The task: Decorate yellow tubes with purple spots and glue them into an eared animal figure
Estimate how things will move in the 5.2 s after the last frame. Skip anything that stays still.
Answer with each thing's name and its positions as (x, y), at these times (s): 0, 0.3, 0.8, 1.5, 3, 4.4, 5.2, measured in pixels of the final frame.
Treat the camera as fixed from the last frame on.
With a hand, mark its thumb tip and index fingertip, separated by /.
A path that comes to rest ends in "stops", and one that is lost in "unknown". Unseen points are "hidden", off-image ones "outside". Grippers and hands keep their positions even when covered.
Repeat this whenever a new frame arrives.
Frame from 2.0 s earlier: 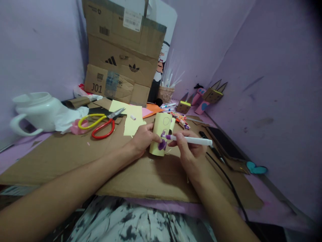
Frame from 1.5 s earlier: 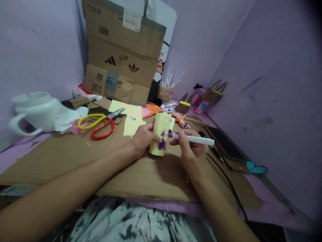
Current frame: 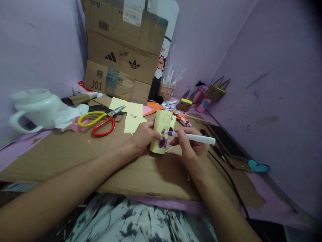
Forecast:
right hand: (179, 131)/(175, 133) (178, 131)/(175, 133) (178, 131)/(175, 134) (180, 130)/(176, 133) (178, 131)/(175, 135) (185, 129)/(180, 131) (181, 129)/(177, 132)

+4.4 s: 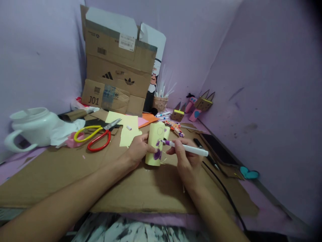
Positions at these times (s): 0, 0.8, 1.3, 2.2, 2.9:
yellow paper tube with purple spots: (155, 144) (156, 144) (155, 144) (155, 144) (147, 133)
white marker with purple tip: (186, 148) (184, 147) (184, 148) (184, 148) (178, 120)
left hand: (158, 152)/(159, 140) (159, 152)/(159, 139) (159, 152)/(159, 139) (158, 151)/(158, 139) (149, 137)/(150, 128)
right hand: (176, 141)/(172, 143) (173, 141)/(170, 143) (173, 142)/(169, 144) (173, 141)/(170, 145) (173, 113)/(169, 117)

